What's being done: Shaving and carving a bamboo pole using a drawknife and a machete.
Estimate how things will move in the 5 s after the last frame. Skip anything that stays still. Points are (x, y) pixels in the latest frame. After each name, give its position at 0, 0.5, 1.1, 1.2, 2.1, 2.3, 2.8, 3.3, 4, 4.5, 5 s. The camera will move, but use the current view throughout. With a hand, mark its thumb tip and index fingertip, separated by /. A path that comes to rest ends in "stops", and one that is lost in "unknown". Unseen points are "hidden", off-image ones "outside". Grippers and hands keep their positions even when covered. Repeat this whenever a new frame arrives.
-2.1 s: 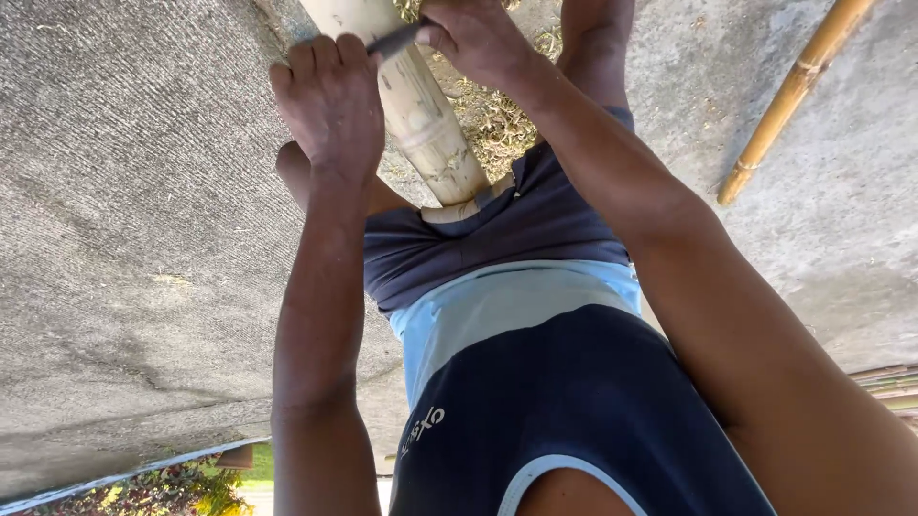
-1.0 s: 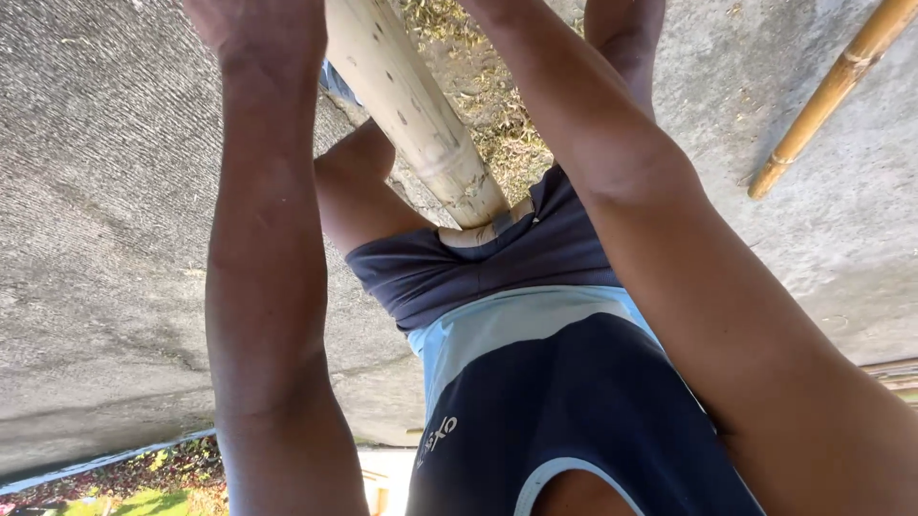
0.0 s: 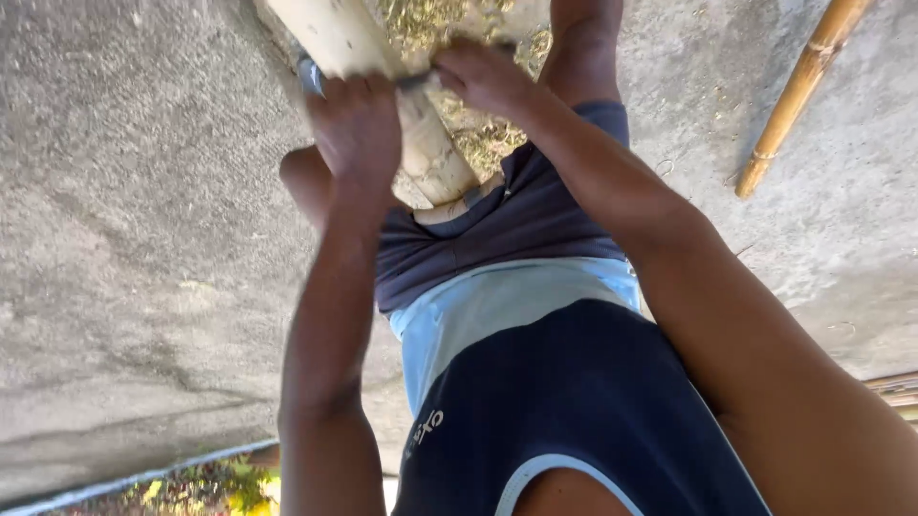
dark steel machete: (419, 80) (409, 86) (394, 56) (395, 63) (393, 45) (424, 90) (420, 66) (375, 3) (422, 104) (367, 17) (380, 32)
left hand: (387, 94)/(369, 106) (384, 104)/(357, 117) (366, 79)/(342, 93) (368, 85)/(347, 100) (359, 48)/(338, 60) (392, 103)/(374, 110) (387, 84)/(367, 87) (323, 22)/(316, 11) (382, 117)/(376, 123) (318, 27)/(316, 26) (337, 56)/(333, 61)
right hand: (429, 82)/(438, 72) (421, 85)/(431, 69) (411, 63)/(425, 52) (414, 68)/(427, 55) (411, 46)/(419, 37) (440, 89)/(446, 78) (438, 64)/(446, 57) unknown

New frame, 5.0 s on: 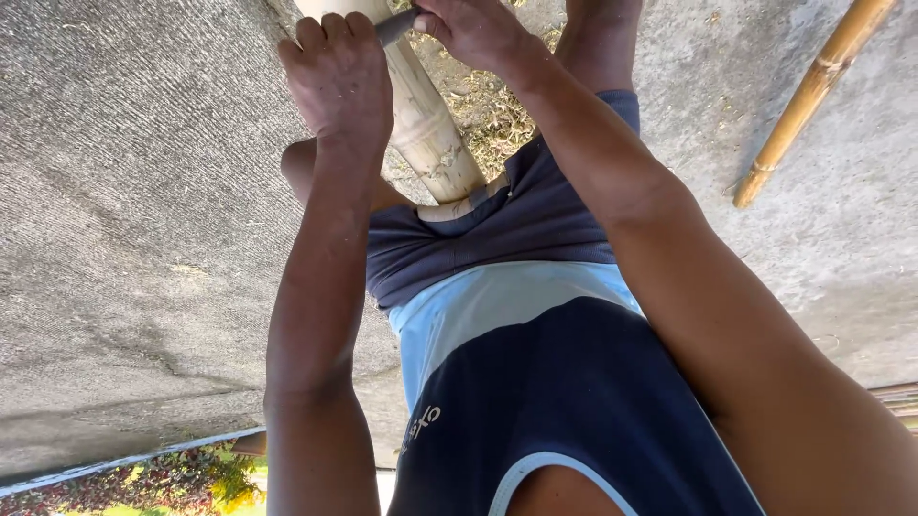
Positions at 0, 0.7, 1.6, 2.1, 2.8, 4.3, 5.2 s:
dark steel machete: (402, 23) (449, 105) (461, 70) (499, 127) (509, 144) outside outside
left hand: (354, 44)/(350, 50) (413, 122)/(408, 125) (425, 102)/(403, 107) (460, 153)/(438, 146) (465, 168)/(444, 154) outside unknown

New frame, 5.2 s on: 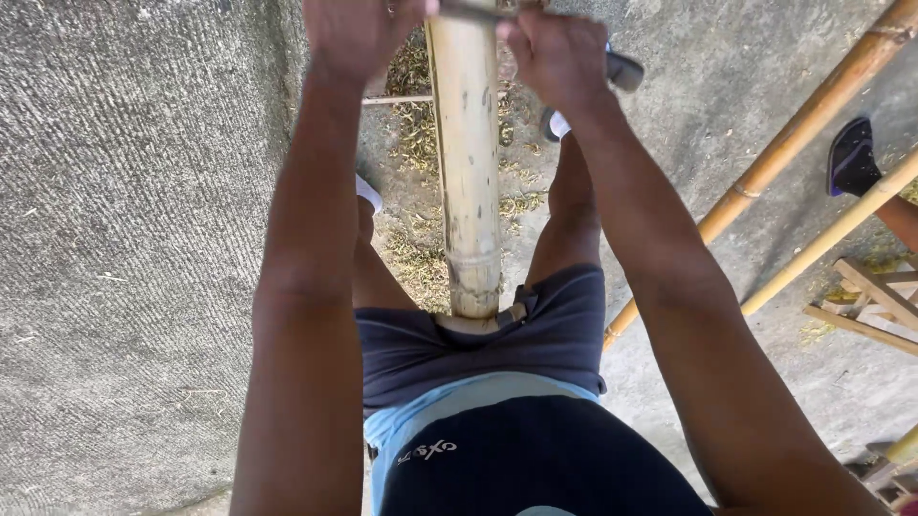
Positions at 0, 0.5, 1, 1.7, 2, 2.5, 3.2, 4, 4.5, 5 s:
dark steel machete: (480, 14) (486, 24) (492, 35) (442, 89) (475, 67) outside (507, 42) (470, 2) outside outside
right hand: (504, 29)/(525, 38) (517, 7)/(532, 20) (529, 63)/(540, 67) (501, 92)/(528, 92) (523, 80)/(549, 81) (517, 50)/(540, 61) (501, 57)/(509, 56) (503, 18)/(504, 45) (518, 6)/(514, 26) (515, 1)/(513, 33)

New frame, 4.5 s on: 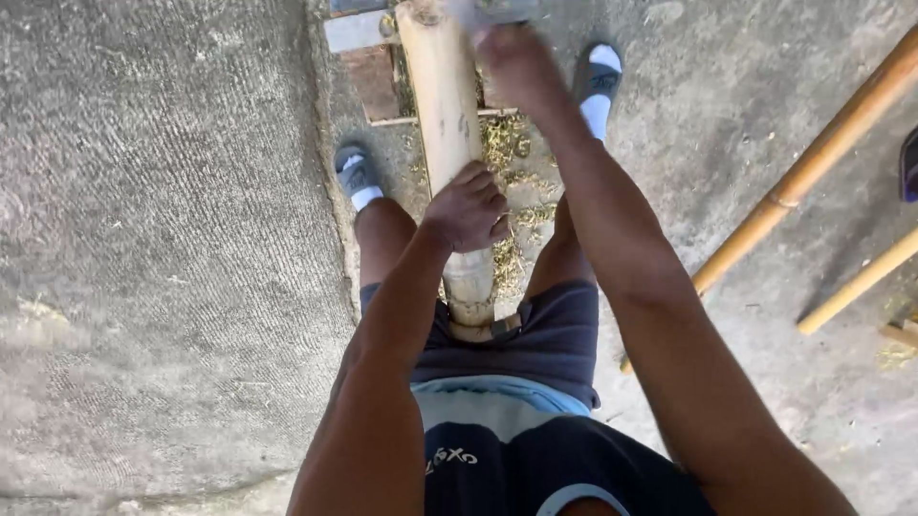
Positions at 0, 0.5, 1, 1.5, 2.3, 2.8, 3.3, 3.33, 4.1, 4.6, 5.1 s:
dark steel machete: (465, 14) (519, 17) (477, 13) (427, 31) (448, 19) (461, 12) (443, 28) (435, 27) (501, 21) (423, 50) (490, 12)
thick pale shaved bamboo pole: (453, 153) (453, 167) (450, 164) (446, 160) (450, 165) (446, 164) (446, 161) (445, 163) stops
right hand: (492, 27)/(492, 45) (488, 23)/(491, 52) (490, 24)/(493, 54) (468, 43)/(470, 67) (493, 30)/(491, 60) (484, 28)/(489, 62) (476, 35)/(479, 54) (469, 36)/(474, 55) (486, 40)/(481, 55) (461, 60)/(473, 77) (482, 40)/(480, 65)

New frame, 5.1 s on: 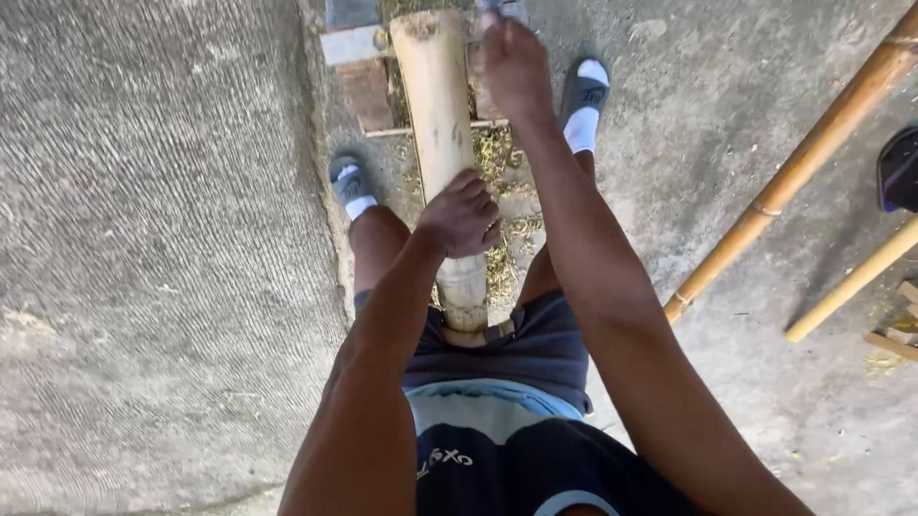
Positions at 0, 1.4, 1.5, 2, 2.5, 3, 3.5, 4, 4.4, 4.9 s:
dark steel machete: (489, 7) (506, 12) (451, 31) (464, 29) (435, 33) (480, 38) (461, 52) (409, 74) (426, 44) (413, 62)
right hand: (481, 34)/(479, 60) (493, 49)/(497, 62) (474, 59)/(479, 70) (463, 64)/(468, 72) (461, 66)/(467, 79) (474, 79)/(472, 93) (467, 79)/(481, 88) (449, 90)/(475, 86) (452, 79)/(476, 89) (456, 81)/(481, 84)

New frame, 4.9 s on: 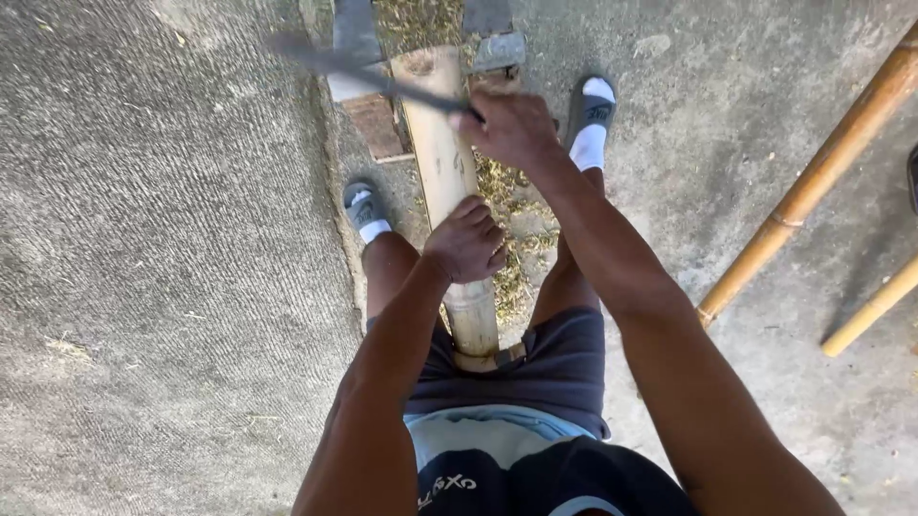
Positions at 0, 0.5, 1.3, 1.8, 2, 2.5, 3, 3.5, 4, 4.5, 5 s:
dark steel machete: (416, 93) (475, 39) (479, 33) (428, 50) (453, 36) (452, 38) (444, 46) (485, 36) (430, 57) (480, 46) (408, 72)
left hand: (504, 249)/(482, 238) (503, 247)/(478, 240) (516, 233)/(485, 229) stops
right hand: (458, 109)/(483, 110) (484, 83)/(503, 98) (474, 63)/(473, 87) (459, 79)/(478, 91) (474, 62)/(475, 81) (474, 80)/(480, 91) (476, 78)/(485, 95) (479, 72)/(487, 90) (471, 84)/(487, 98) (477, 81)/(482, 99) (453, 95)/(463, 105)

